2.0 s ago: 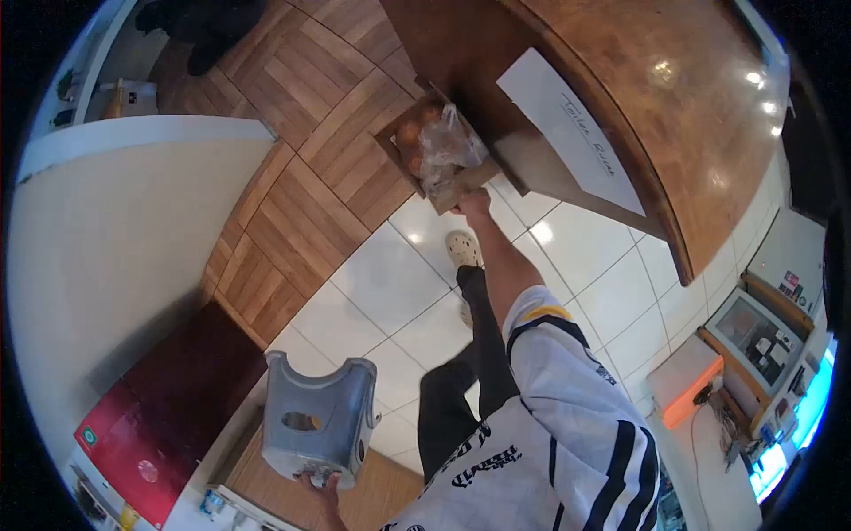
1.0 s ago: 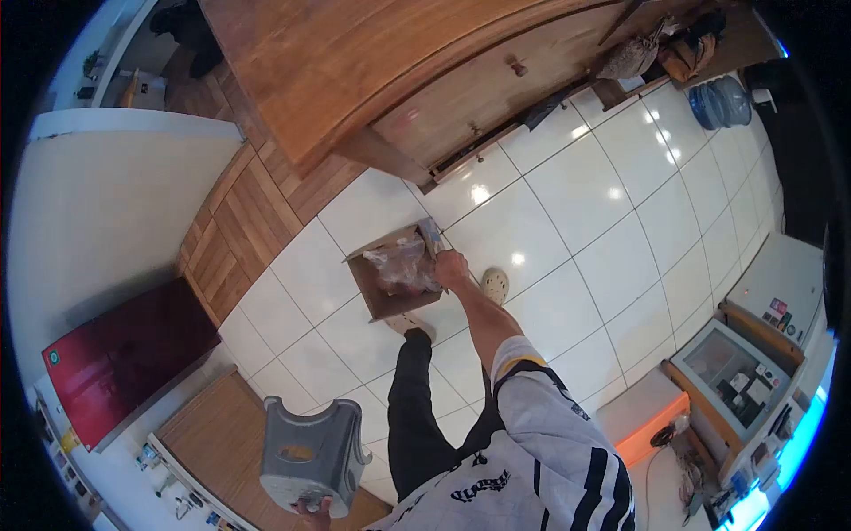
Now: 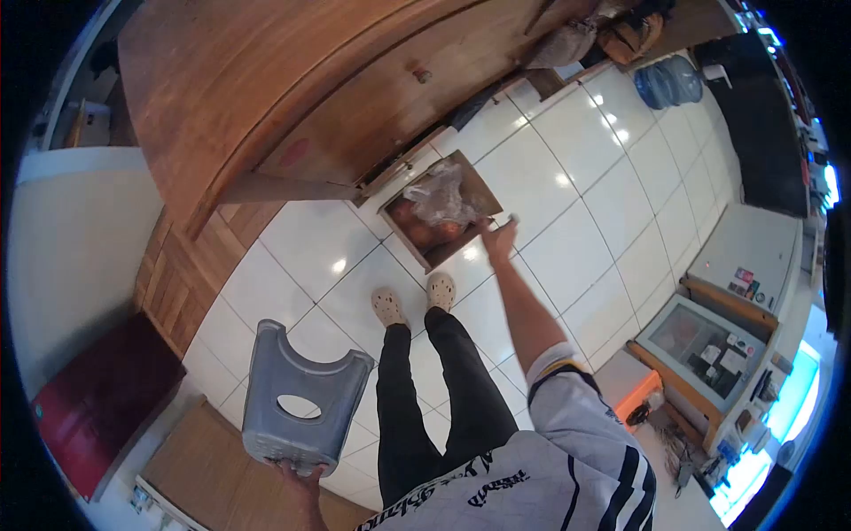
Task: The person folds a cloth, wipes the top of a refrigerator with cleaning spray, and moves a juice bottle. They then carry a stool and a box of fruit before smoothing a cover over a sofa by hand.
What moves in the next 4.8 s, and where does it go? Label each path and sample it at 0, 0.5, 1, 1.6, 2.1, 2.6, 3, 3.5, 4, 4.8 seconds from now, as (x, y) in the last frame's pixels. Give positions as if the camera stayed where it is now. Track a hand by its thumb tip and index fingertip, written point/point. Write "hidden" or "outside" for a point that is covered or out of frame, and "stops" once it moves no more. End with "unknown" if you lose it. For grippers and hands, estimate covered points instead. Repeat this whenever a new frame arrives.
cardboard box of fruit: (440, 210) (440, 207) (466, 168) (470, 163) (477, 156) stops
gray plastic stool: (302, 402) (285, 378) (274, 360) (292, 359) (299, 369) (315, 323) (500, 327) (691, 369) (751, 278) (675, 147)
left hand: (324, 468)/(283, 455) (292, 450)/(258, 430) (274, 430)/(241, 408) (296, 433)/(255, 401) (300, 442)/(259, 413) (321, 411)/(280, 373) (491, 462)/(491, 416) (711, 392)/(730, 342) (772, 279)/(762, 244) (690, 139)/(680, 128)
right hand: (482, 218)/(512, 213) (439, 245)/(429, 239) (485, 209)/(472, 205) (467, 188)/(453, 185) (463, 180)/(448, 169) (422, 283)/(428, 278) (522, 434)/(580, 382) (700, 428)/(697, 406) (771, 322)/(758, 316) (706, 161)/(697, 167)

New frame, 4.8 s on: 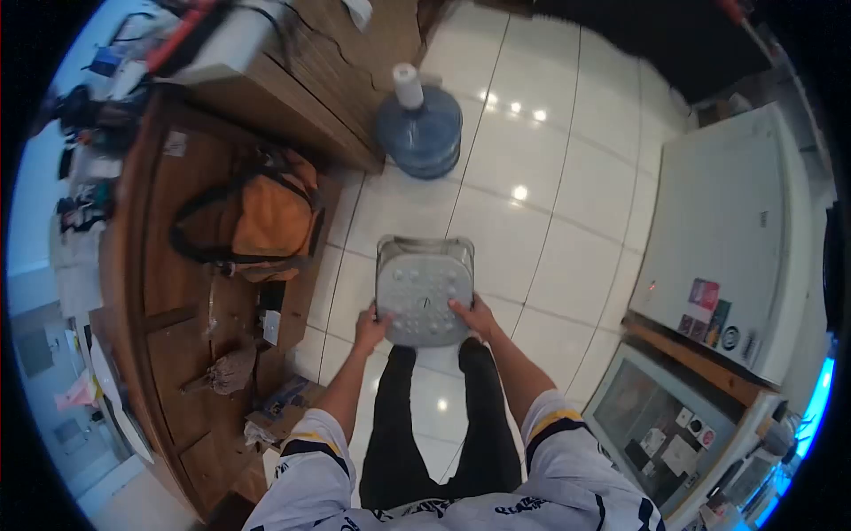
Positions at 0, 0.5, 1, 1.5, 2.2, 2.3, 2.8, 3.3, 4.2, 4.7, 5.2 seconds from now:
gray plastic stool: (424, 291) (396, 228) (397, 220) (386, 228) (386, 228) (386, 228) (386, 228) (386, 228) hidden hidden hidden
left hand: (392, 315)/(379, 302) (366, 227)/(353, 218) (369, 226)/(356, 210) (356, 432)/(356, 432) outside outside outside outside (133, 478)/(135, 477) (101, 427)/(103, 426) (79, 378)/(81, 379)
right hand: (451, 304)/(469, 292) (413, 235)/(428, 236) (413, 228)/(435, 222) (394, 400)/(396, 394) outside outside outside outside (126, 468)/(126, 466) (99, 419)/(100, 418) (84, 375)/(86, 375)

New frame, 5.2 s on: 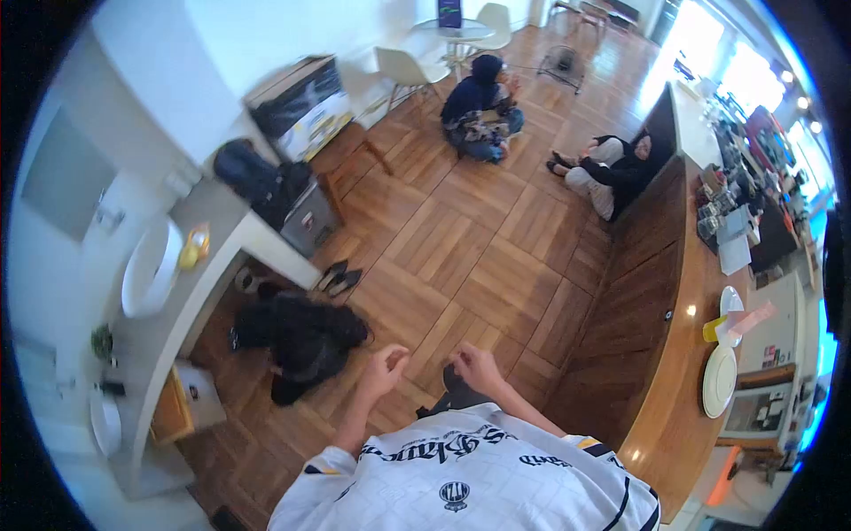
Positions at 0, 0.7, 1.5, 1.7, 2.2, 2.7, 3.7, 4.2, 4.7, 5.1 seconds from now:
left hand: (410, 356)/(407, 363) (438, 204)/(435, 207) (492, 169)/(491, 174) (517, 150)/(515, 155) (536, 109)/(533, 113) (565, 77)/(563, 81) (632, 45)/(631, 47) (636, 29)/(635, 30) (642, 25)/(641, 25) (644, 27)/(643, 27)
right hand: (453, 357)/(457, 359) (545, 220)/(548, 226) (593, 141)/(594, 148) (589, 135)/(591, 140) (595, 103)/(597, 109) (614, 91)/(614, 97) (647, 64)/(648, 67) (642, 34)/(642, 35) (653, 37)/(653, 39) (653, 32)/(653, 33)

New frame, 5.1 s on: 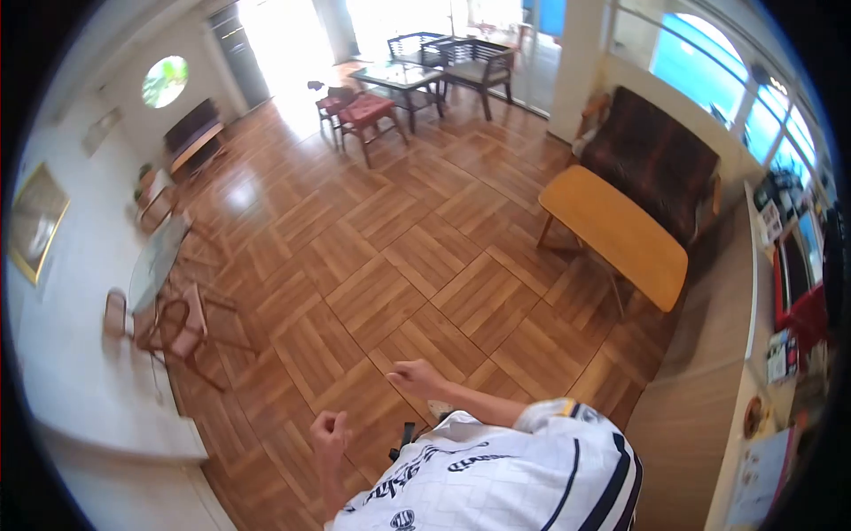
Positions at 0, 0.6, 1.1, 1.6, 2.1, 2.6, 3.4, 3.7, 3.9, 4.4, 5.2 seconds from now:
red patterned striped sofa cover: (648, 159) (648, 159) (648, 159) (648, 159) (648, 159) (648, 159) (648, 159) (648, 159) (648, 159) (648, 159) (642, 185)
left hand: (341, 414)/(343, 422) (265, 246)/(267, 250) (314, 159)/(315, 165) (338, 184)/(338, 187) (480, 92)/(480, 96) (528, 98)/(528, 100) (597, 126)/(595, 127) (593, 124)/(588, 115) (591, 125)/(588, 113) (587, 122)/(584, 115) (594, 157)/(589, 157)
right hand: (389, 375)/(398, 379) (315, 210)/(318, 210) (384, 155)/(385, 156) (429, 115)/(429, 116) (510, 101)/(511, 104) (580, 111)/(581, 113) (653, 170)/(653, 172) (701, 190)/(703, 191) (710, 216)/(719, 216) (717, 232)/(722, 230) (682, 221)/(687, 228)

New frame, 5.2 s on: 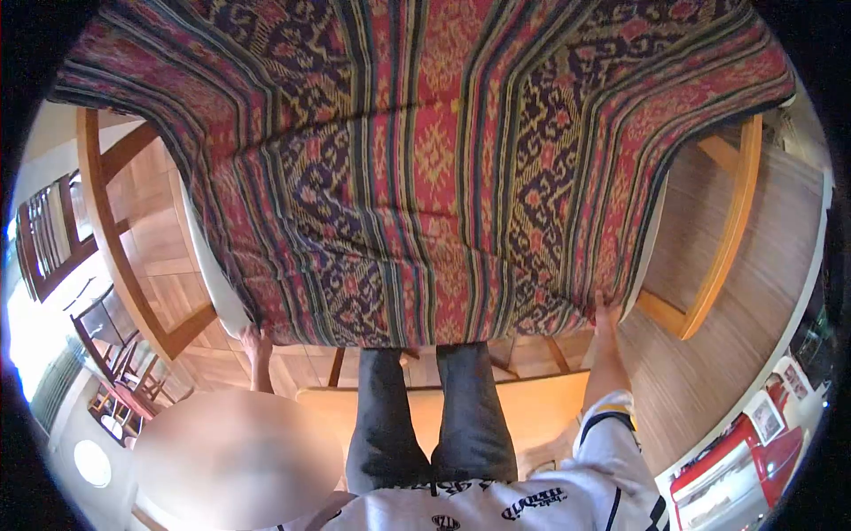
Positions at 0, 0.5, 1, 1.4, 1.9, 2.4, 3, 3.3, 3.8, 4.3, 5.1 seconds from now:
red patterned striped sofa cover: (425, 153) (431, 175) (437, 172) (422, 163) (407, 185) (403, 198) (419, 213) (431, 198) (436, 189) (423, 178) (398, 169)
left hand: (261, 322)/(256, 321) (196, 250)/(201, 242) (236, 250)/(209, 238) (213, 249)/(199, 229) (199, 138)/(190, 146) (207, 198)/(174, 199) (237, 311)/(239, 306) (237, 345)/(234, 337) (254, 381)/(241, 370) (197, 159)/(185, 153) (272, 260)/(253, 241)
right hand: (600, 290)/(615, 284) (662, 236)/(664, 239) (620, 235)/(635, 233) (640, 226)/(649, 222) (648, 129)/(647, 126) (615, 186)/(646, 176) (603, 294)/(608, 288) (618, 277)/(634, 282) (590, 329)/(612, 317) (644, 113)/(648, 113) (552, 238)/(562, 222)

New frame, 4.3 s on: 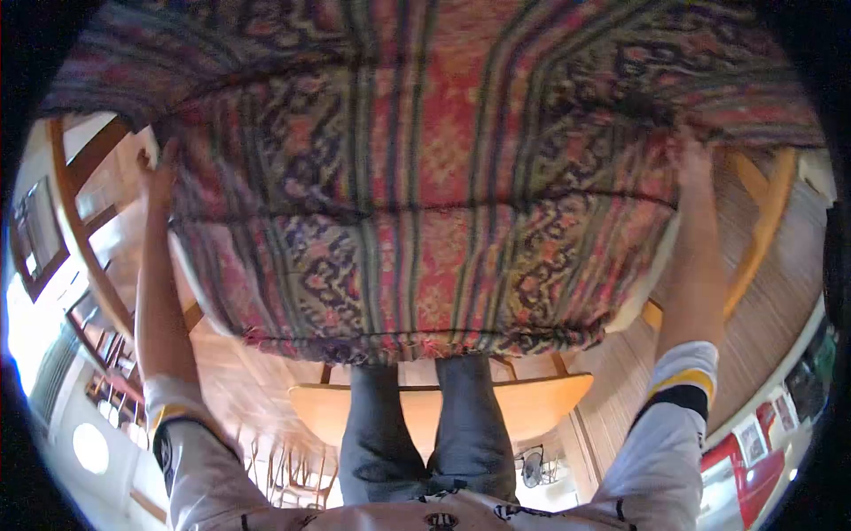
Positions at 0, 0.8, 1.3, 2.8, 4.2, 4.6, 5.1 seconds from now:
red patterned striped sofa cover: (425, 166) (381, 158) (437, 159) (490, 174) (372, 169) stops
left hand: (173, 151)/(161, 144) (257, 266)/(235, 245) (261, 312)/(253, 292) (159, 141)/(156, 127) (231, 101)/(198, 86) (215, 104)/(190, 91) (316, 82)/(301, 59)
right hand: (680, 125)/(682, 123) (567, 248)/(579, 233) (567, 315)/(578, 313) (699, 147)/(699, 144) (575, 107)/(596, 94) (563, 91)/(594, 75) (478, 76)/(492, 51)

